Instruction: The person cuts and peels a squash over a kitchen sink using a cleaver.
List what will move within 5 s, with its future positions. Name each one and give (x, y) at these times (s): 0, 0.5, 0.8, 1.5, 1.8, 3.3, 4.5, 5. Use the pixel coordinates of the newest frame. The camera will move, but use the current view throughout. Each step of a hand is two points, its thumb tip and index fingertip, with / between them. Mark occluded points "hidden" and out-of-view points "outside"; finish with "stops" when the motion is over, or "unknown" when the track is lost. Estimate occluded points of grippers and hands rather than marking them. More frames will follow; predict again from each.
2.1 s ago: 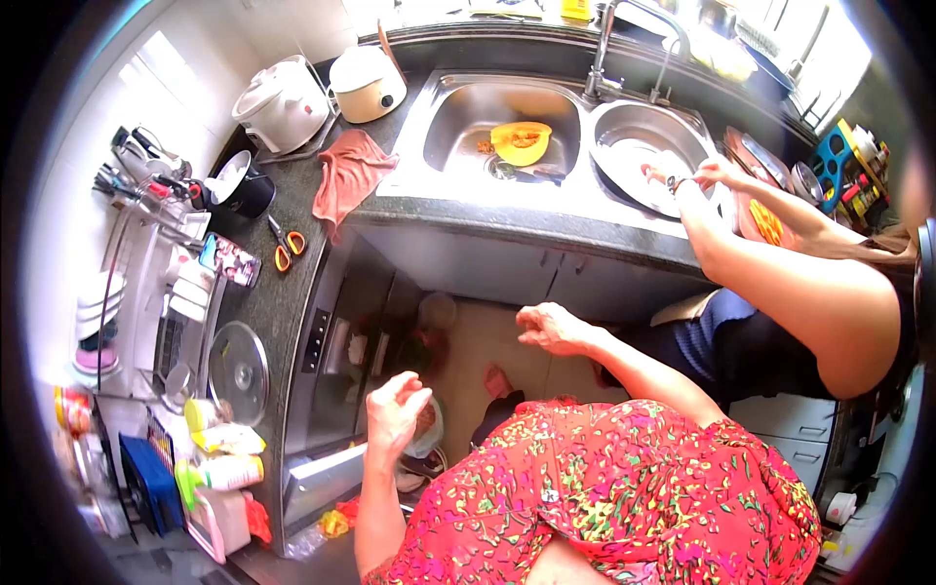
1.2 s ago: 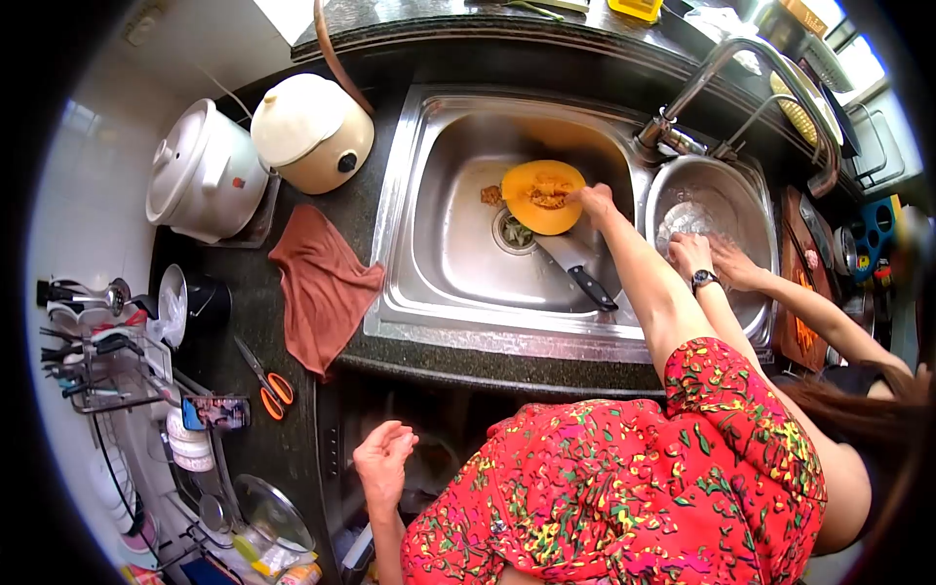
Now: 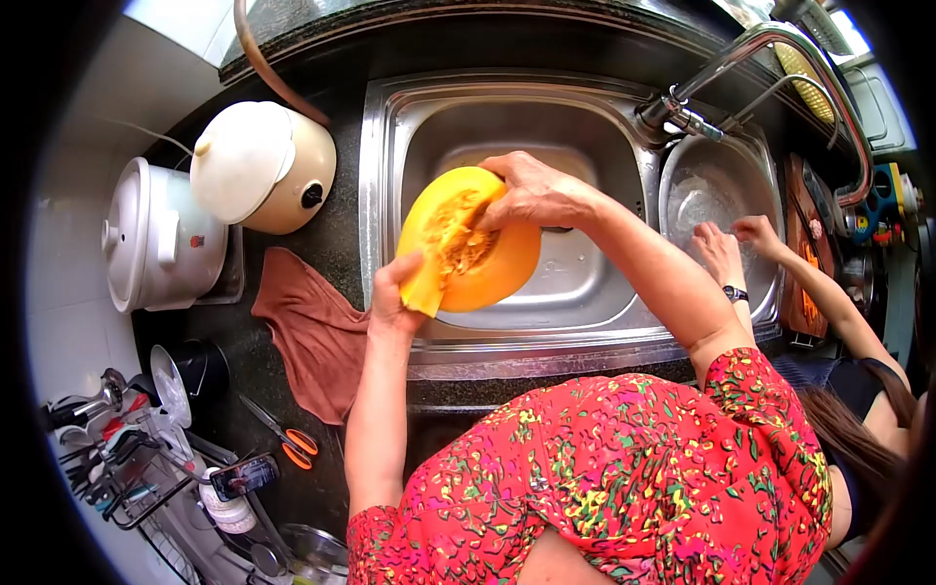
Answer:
orange squash, large piece: (468, 241) (426, 257) (443, 242) (494, 229) (504, 236) (489, 258) (487, 246) (487, 248)
cleaver with black handle: (557, 228) (516, 209) (523, 215) (537, 202) (532, 189) (511, 236) (501, 244) (503, 242)
left hand: (413, 254)/(435, 237) (404, 289)/(405, 261) (434, 266)/(424, 242) (469, 254)/(469, 242) (484, 251)/(480, 245) (483, 258)/(454, 244) (486, 246)/(449, 239) (483, 248)/(447, 240)
right hand: (490, 227)/(474, 190) (545, 234)/(538, 219) (545, 225)/(544, 225) (521, 236)/(525, 238) (531, 228)/(535, 227) (535, 265)/(540, 257) (535, 271)/(535, 262) (537, 267)/(534, 262)

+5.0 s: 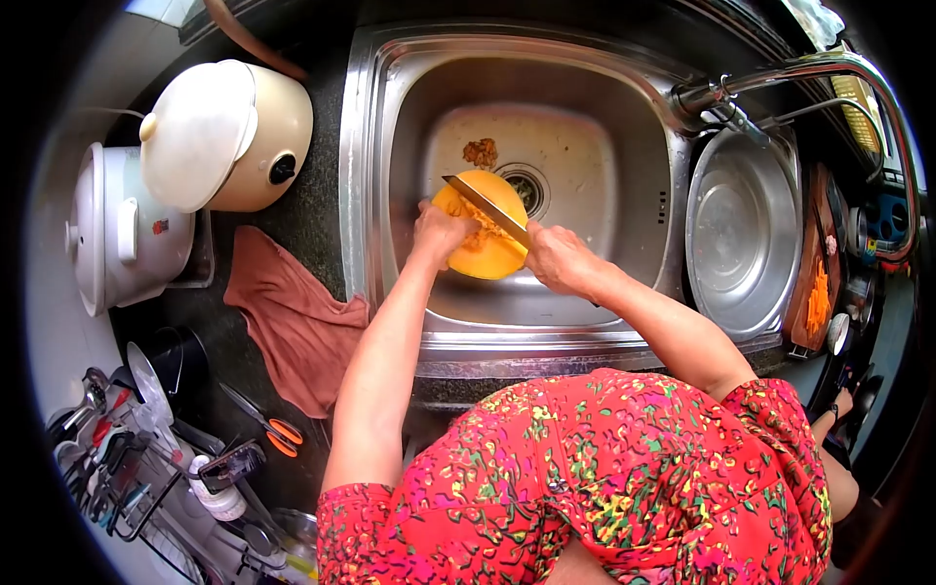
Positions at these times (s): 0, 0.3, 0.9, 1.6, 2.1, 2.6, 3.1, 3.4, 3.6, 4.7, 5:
orange squash, large piece: (484, 227) (485, 229) (484, 226) (483, 227) (485, 224) (488, 227) (495, 249) (501, 250) (503, 254) (536, 253) (535, 252)
cleaver with black handle: (502, 219) (508, 222) (522, 219) (495, 222) (485, 210) (465, 204) (492, 218) (496, 220) (499, 225) (540, 236) (536, 242)
left hand: (478, 225)/(436, 212) (478, 227)/(434, 212) (477, 223)/(434, 213) (476, 228)/(432, 209) (481, 225)/(455, 219) (490, 228)/(450, 218) (486, 233)/(460, 216) (485, 231)/(469, 216) (488, 233)/(477, 219) (513, 249)/(504, 239) (515, 248)/(503, 239)
right hand: (541, 253)/(537, 246) (546, 251)/(542, 242) (556, 252)/(562, 246) (538, 262)/(536, 253) (515, 232)/(524, 241) (501, 226)/(501, 221) (505, 238)/(513, 231) (503, 239)/(511, 236) (508, 243)/(521, 240) (559, 263)/(568, 266) (552, 262)/(554, 264)

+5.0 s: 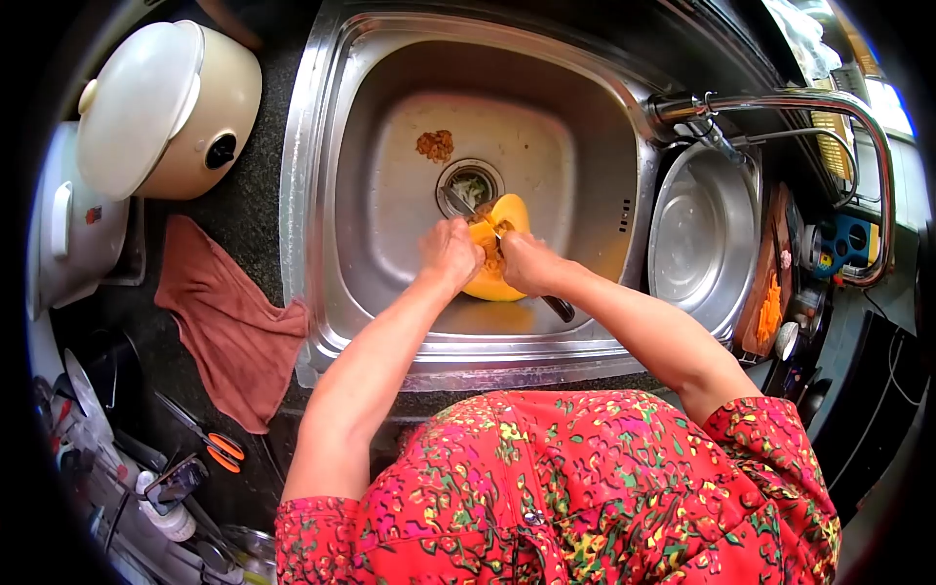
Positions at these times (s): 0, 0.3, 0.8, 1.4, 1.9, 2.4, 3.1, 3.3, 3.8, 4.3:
orange squash, large piece: (494, 253) (499, 251) (450, 251) (450, 250) (465, 232) (388, 255) (385, 258) (352, 279) (405, 260) (412, 263)
cleaver with black handle: (497, 243) (495, 235) (442, 230) (476, 265) (480, 242) (392, 255) (389, 255) (350, 278) (418, 264) (436, 273)
left hand: (474, 248)/(461, 238) (474, 247)/(462, 238) (430, 248)/(421, 229) (421, 242)/(412, 230) (425, 239)/(404, 224) (360, 253)/(360, 234) (371, 256)/(371, 234) (379, 258)/(367, 248) (377, 251)/(369, 247) (390, 256)/(383, 242)
right hand: (514, 265)/(515, 266) (509, 256)/(510, 253) (454, 264)/(462, 265) (499, 290)/(505, 295) (479, 279)/(457, 257) (430, 294)/(424, 288) (427, 283)/(421, 272) (423, 289)/(409, 275) (448, 287)/(453, 292) (435, 274)/(443, 282)

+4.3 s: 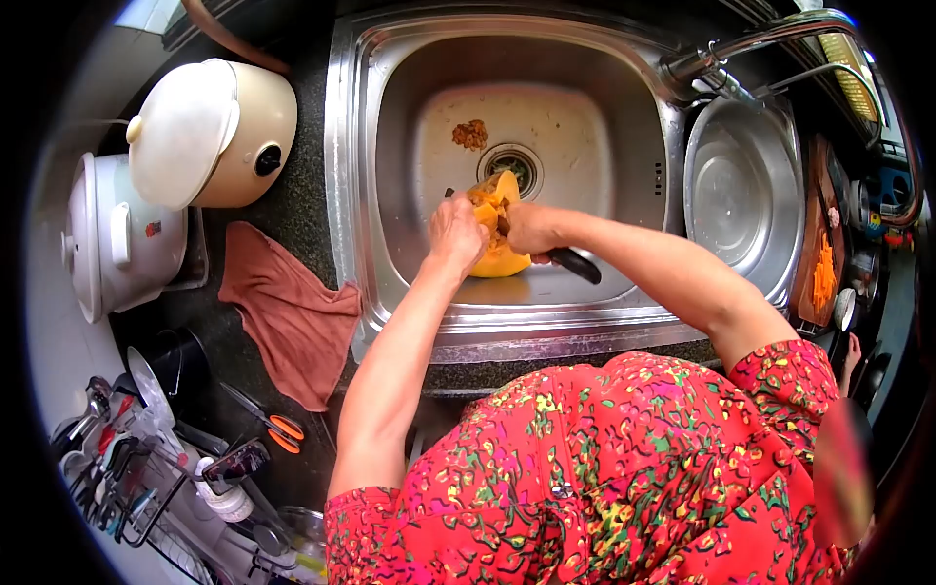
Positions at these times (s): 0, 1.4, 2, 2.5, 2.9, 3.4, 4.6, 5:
orange squash, large piece: (494, 230) (493, 228) (492, 224) (493, 221) (496, 215) (479, 227) (480, 222) (520, 235)
cleaver with black handle: (519, 238) (518, 235) (514, 234) (532, 248) (524, 244) (527, 239) (567, 170) (590, 151)
left hand: (471, 223)/(463, 210) (467, 223)/(457, 213) (462, 221)/(455, 212) (475, 233)/(467, 213) (486, 235)/(478, 217) (449, 223)/(443, 214) (452, 234)/(423, 193) (479, 273)/(447, 201)
right hand: (518, 238)/(526, 247) (555, 255)/(549, 257) (553, 255)/(546, 253) (573, 275)/(574, 272) (554, 265)/(549, 267) (566, 257)/(557, 257) (574, 198)/(564, 210) (596, 210)/(585, 195)

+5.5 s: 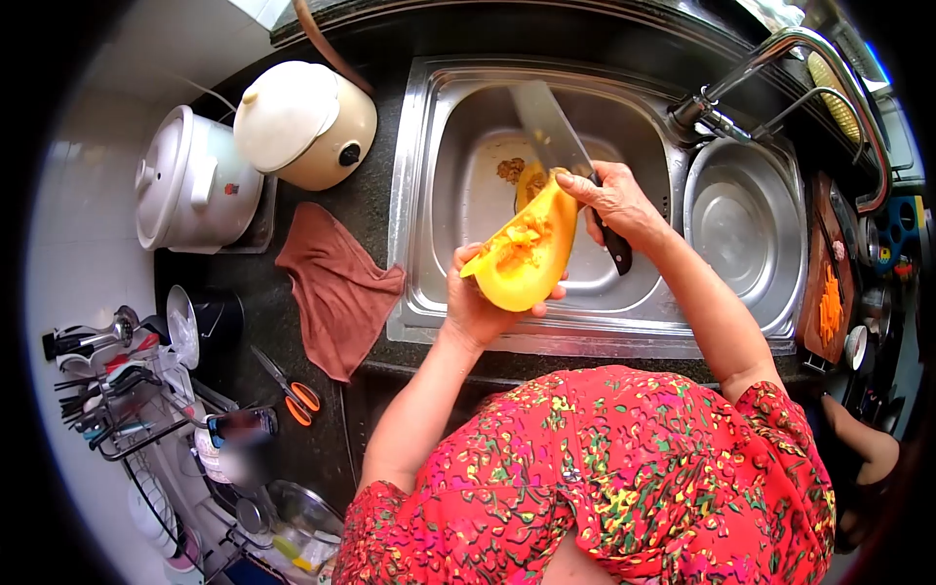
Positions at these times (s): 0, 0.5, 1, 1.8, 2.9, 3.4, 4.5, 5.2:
orange squash, large piece: (526, 252) (477, 218) (489, 222) (489, 221) (520, 267) (525, 261) (510, 237) (529, 256)
cleaver with black handle: (562, 151) (525, 216) (498, 267) (499, 232) (557, 148) (559, 177) (539, 168) (550, 165)
left hand: (477, 236)/(545, 229) (438, 226)/(492, 202) (442, 214)/(493, 203) (455, 231)/(482, 216) (479, 242)/(547, 244) (476, 220)/(525, 221) (503, 236)/(537, 204) (521, 269)/(560, 239)
right hand: (561, 178)/(569, 192) (560, 266)/(564, 260) (555, 295)/(564, 287) (544, 262)/(554, 261) (573, 212)/(547, 185) (561, 191)/(553, 199) (579, 207)/(584, 208) (556, 204)/(563, 199)

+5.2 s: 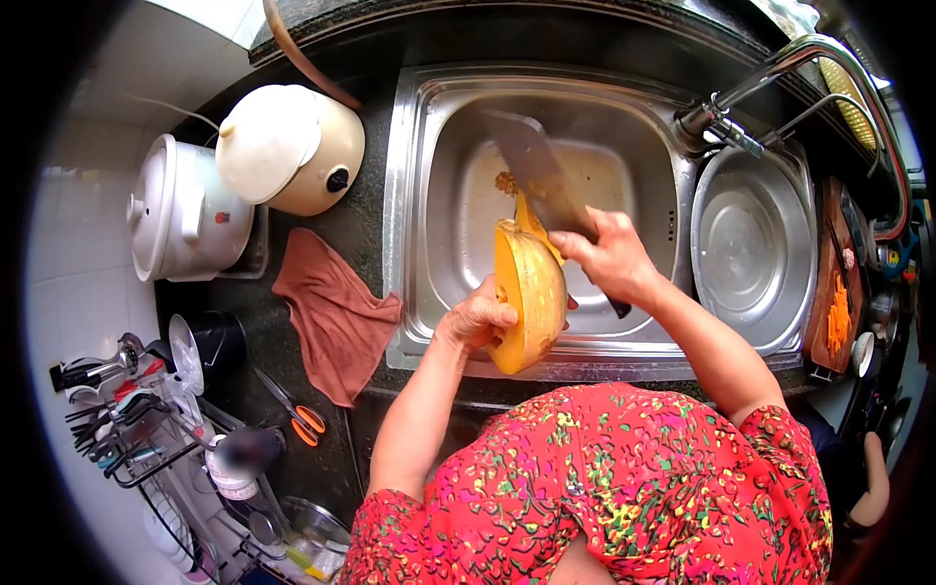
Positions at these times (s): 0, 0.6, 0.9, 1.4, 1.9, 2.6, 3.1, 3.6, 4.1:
orange squash, large piece: (526, 295) (548, 283) (553, 283) (547, 264) (504, 248) stops
cleaver with black handle: (548, 193) (574, 210) (576, 210) (553, 191) (572, 210) (535, 240) (553, 225) (538, 214) (525, 210)
orange squash, smaller wedge: (528, 216) (528, 216) (528, 216) (528, 216) (528, 216) (550, 196) stops
left hand: (516, 317)/(560, 272) (570, 268)/(572, 266) (550, 259)/(551, 265) (564, 268)/(553, 239) (514, 259)/(499, 231) (513, 251)/(492, 232) (520, 251)/(513, 245) (526, 250)/(504, 234) (526, 245)/(516, 238)
right hand: (555, 237)/(563, 229) (562, 240)/(572, 241) (573, 233)/(580, 239) (534, 215)/(564, 233) (584, 240)/(583, 241) (551, 266)/(554, 268) (579, 246)/(578, 244) (574, 228)/(568, 230) (558, 226)/(554, 226)

